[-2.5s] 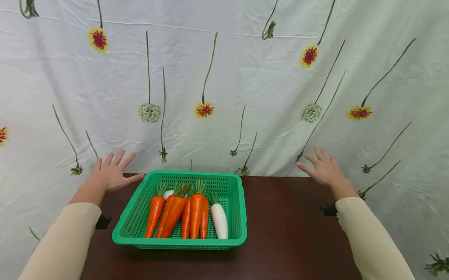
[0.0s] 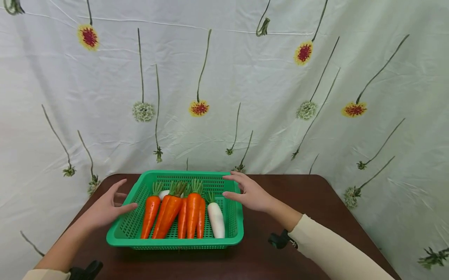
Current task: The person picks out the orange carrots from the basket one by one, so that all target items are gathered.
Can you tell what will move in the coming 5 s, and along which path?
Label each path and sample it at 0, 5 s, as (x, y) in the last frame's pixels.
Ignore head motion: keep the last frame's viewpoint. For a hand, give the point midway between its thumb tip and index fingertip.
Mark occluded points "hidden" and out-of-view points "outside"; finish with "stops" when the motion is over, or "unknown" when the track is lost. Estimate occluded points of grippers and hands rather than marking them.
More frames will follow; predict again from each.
orange carrot: (193, 212) (230, 186)
right hand: (215, 185) (222, 171)

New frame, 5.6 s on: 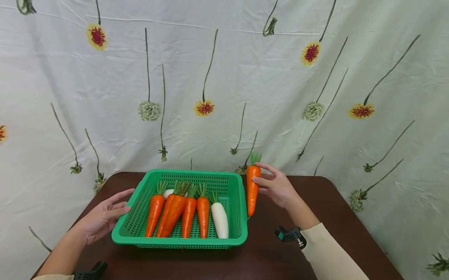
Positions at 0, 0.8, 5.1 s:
orange carrot: (253, 187) (262, 202) (257, 208)
right hand: (245, 171) (253, 188) (196, 197)

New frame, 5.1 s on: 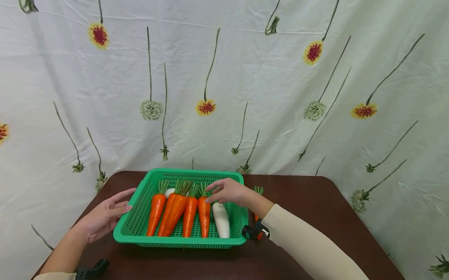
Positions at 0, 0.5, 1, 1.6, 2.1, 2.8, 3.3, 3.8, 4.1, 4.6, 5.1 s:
orange carrot: (204, 215) (204, 215) (204, 215) (204, 214) (206, 214) (205, 211) (206, 206) (212, 201) (217, 197) (225, 194) (240, 194)
right hand: (198, 196) (192, 200) (190, 203) (190, 203) (192, 202) (193, 197) (195, 189) (201, 182) (206, 179) (216, 175) (231, 174)

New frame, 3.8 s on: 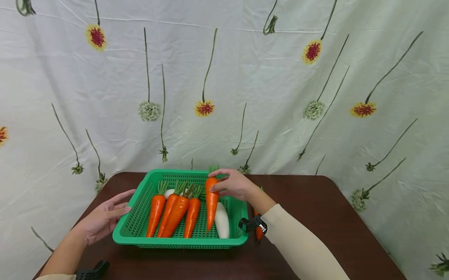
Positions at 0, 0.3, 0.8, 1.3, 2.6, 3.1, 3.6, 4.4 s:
orange carrot: (212, 201) (216, 198) (224, 194) (238, 194) (255, 201) (261, 205) (266, 209) (270, 216)
right hand: (201, 182) (206, 179) (215, 176) (230, 175) (248, 183) (254, 187) (259, 191) (261, 201)

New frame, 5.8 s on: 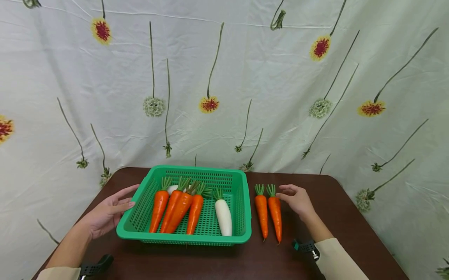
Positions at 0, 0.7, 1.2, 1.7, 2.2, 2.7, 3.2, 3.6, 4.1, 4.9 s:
right hand: (269, 191) (246, 182) (229, 186) (221, 186) (214, 183) (208, 183) (201, 186) (195, 190) (187, 196) (185, 201)

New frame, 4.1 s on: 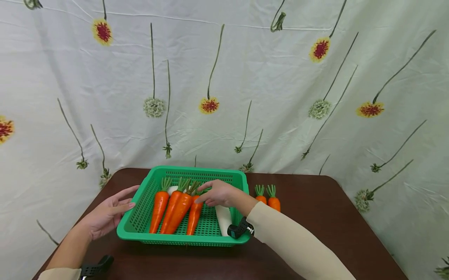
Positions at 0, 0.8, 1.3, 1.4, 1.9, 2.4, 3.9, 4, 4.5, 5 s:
orange carrot: (195, 213) (195, 214) (197, 213) (198, 213) (199, 211) (203, 208) (245, 191) (250, 191) (271, 194) (285, 204)
right hand: (188, 197) (185, 201) (188, 202) (189, 202) (191, 198) (196, 191) (237, 173) (241, 173) (262, 176) (274, 186)

